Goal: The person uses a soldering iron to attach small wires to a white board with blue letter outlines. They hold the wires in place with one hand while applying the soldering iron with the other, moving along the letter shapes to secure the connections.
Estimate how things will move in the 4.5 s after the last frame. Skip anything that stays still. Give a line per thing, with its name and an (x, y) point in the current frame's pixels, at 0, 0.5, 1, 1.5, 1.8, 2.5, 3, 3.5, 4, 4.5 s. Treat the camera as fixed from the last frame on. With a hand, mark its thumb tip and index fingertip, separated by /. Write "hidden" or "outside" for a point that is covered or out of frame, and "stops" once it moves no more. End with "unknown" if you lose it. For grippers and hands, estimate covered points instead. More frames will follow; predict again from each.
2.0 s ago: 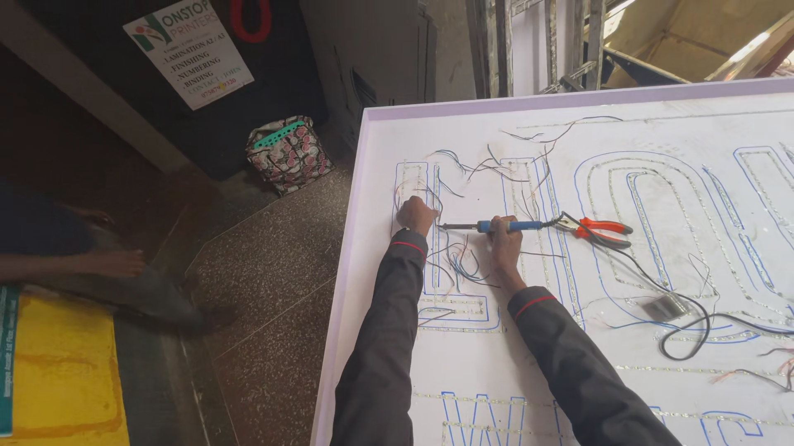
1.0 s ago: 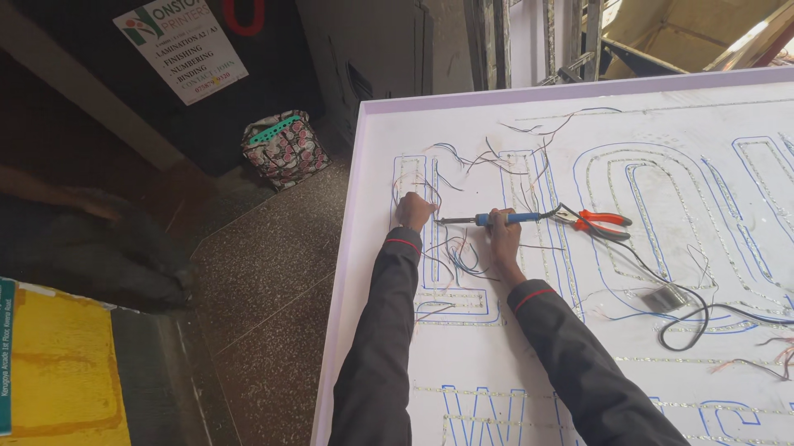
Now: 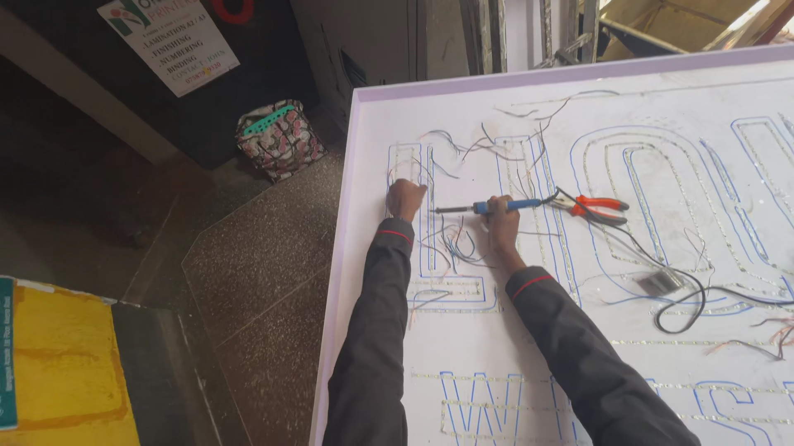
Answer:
blue soldering iron: (489, 207) (525, 215) (602, 260) (544, 296) (574, 285) (622, 285) stops
short black and red wire: hidden (382, 216) (346, 283) (426, 342) (434, 350) (470, 368) (471, 373) stops
left hand: (423, 188)/(421, 197) (390, 224)/(385, 217) (374, 307)/(372, 297) (440, 354)/(441, 350) (448, 360)/(443, 361) (480, 375)/(484, 382) (479, 383)/(489, 387) (488, 387)/(493, 389) stops
right hand: (493, 196)/(494, 203) (534, 204)/(531, 210) (616, 247)/(602, 253) (552, 286)/(546, 290) (584, 277)/(576, 278) (638, 278)/(630, 281) (636, 277)/(632, 283) (635, 275)/(623, 282) stops

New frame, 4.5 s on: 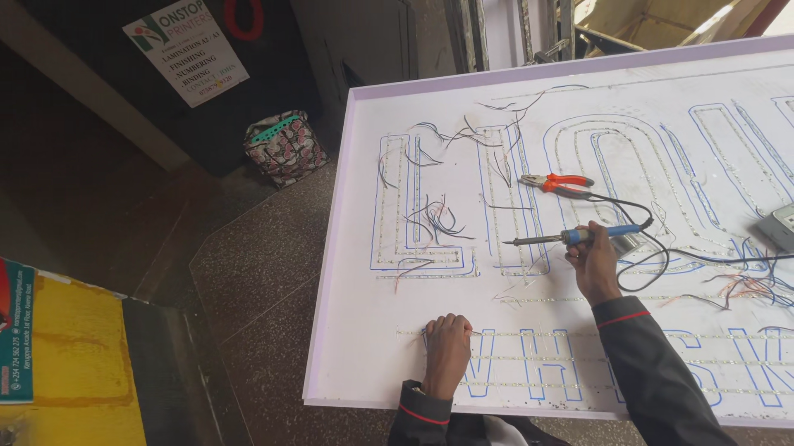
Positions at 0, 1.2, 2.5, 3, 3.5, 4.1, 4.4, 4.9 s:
blue soldering iron: (574, 235) (569, 238) (490, 250) stops
short black and red wire: (453, 328) (453, 329) (440, 306) stops
left hand: (468, 333)/(470, 332) (470, 335)/(471, 333) (424, 262)/(426, 261) stops
right hand: (591, 223)/(581, 231) (592, 224)/(573, 232) (493, 240)/(491, 249) stops

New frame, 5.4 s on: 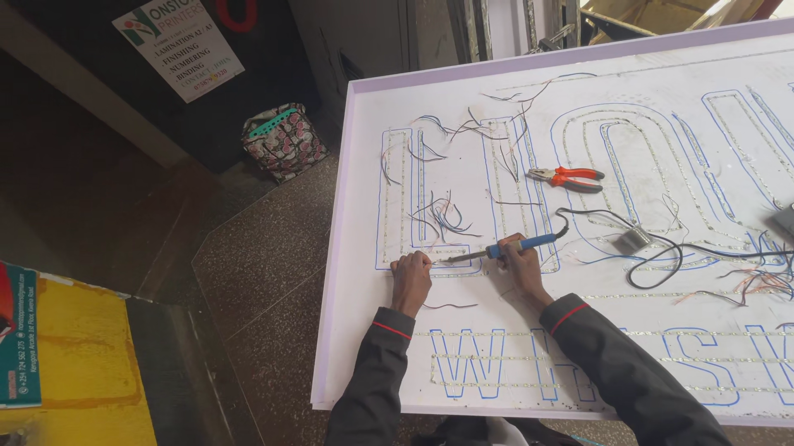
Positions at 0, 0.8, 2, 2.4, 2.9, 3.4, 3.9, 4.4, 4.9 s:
blue soldering iron: (499, 250) (455, 243) (447, 251) (447, 253) (445, 252) (445, 251) (446, 251) stops
short wire pair with red tips: (417, 261) (378, 262) stops
left hand: (428, 266)/(429, 266) (385, 262)/(384, 262) stops
right hand: (503, 243)/(500, 246) (455, 234)/(453, 239) (447, 243)/(446, 249) (448, 243)/(447, 248) (445, 245)/(445, 249) (446, 244)/(445, 248) (448, 242)/(448, 246) (450, 239)/(449, 245) (454, 238)/(451, 243)

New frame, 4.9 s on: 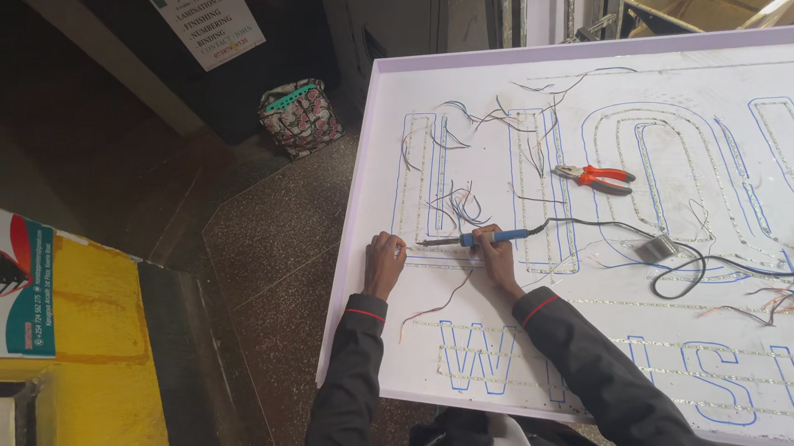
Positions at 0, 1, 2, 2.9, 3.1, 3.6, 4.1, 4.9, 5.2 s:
blue soldering iron: (473, 239) (474, 239) (465, 244) (466, 247) (464, 246) (465, 247) (466, 247) (476, 243) (494, 225)
left hand: (402, 250)/(402, 249) (428, 306)/(429, 309) (402, 251)/(401, 253) stops
right hand: (476, 229)/(472, 234) (478, 231)/(474, 235) (469, 237)/(467, 239) (469, 237)/(467, 241) (467, 238)/(466, 242) (468, 237)/(465, 242) (468, 238)/(467, 242) (480, 234)/(478, 238) (500, 218)/(499, 220)

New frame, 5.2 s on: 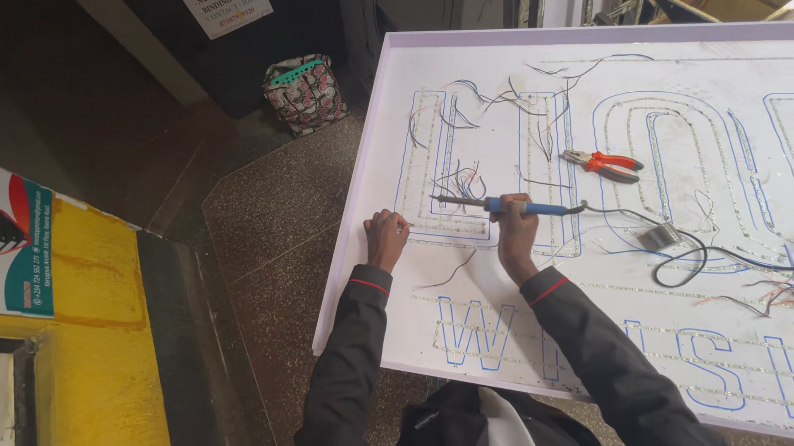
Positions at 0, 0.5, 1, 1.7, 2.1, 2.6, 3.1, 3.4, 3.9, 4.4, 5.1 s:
blue soldering iron: (499, 204) (583, 214) (627, 229) (554, 238) (540, 246) (533, 246) stops
short black and red wire: (448, 280) (448, 280) (455, 265) (418, 259) (422, 268) (431, 253) (436, 244) stops
left hand: (406, 228)/(404, 229) (406, 227)/(404, 227) (465, 254)/(458, 253) (438, 261)/(438, 263) (444, 269)/(445, 271) (453, 255)/(452, 257) (457, 248)/(455, 248) stops
right hand: (505, 198)/(504, 199) (593, 205)/(591, 206) (640, 222)/(636, 228) (559, 231)/(556, 233) (546, 243)/(545, 242) (539, 240)/(538, 240) stops

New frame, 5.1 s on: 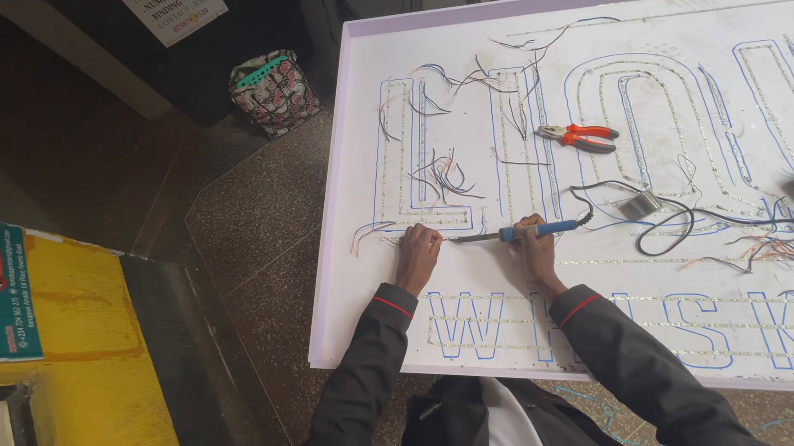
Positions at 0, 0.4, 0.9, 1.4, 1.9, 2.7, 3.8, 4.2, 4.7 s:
blue soldering iron: (512, 233) (513, 233) (514, 233) (517, 232) (518, 233) (547, 221) (628, 209) (624, 210) (613, 211)
bunch of short cut wires: (444, 175) (444, 175) (444, 175) (444, 175) (444, 175) (444, 175) (500, 245) (500, 250) (486, 248)
left hand: (439, 242)/(438, 241) (440, 242)/(439, 241) (440, 242)/(440, 242) (440, 241)/(440, 241) (441, 241)/(439, 241) (448, 229)/(447, 227) (520, 262)/(524, 260) (520, 266)/(526, 266) (504, 252)/(508, 249)
right hand: (516, 228)/(517, 227) (516, 228)/(518, 228) (517, 228)/(518, 228) (521, 227)/(520, 227) (524, 225)/(524, 227) (555, 216)/(554, 218) (645, 198)/(643, 205) (644, 199)/(642, 206) (631, 200)/(630, 207)

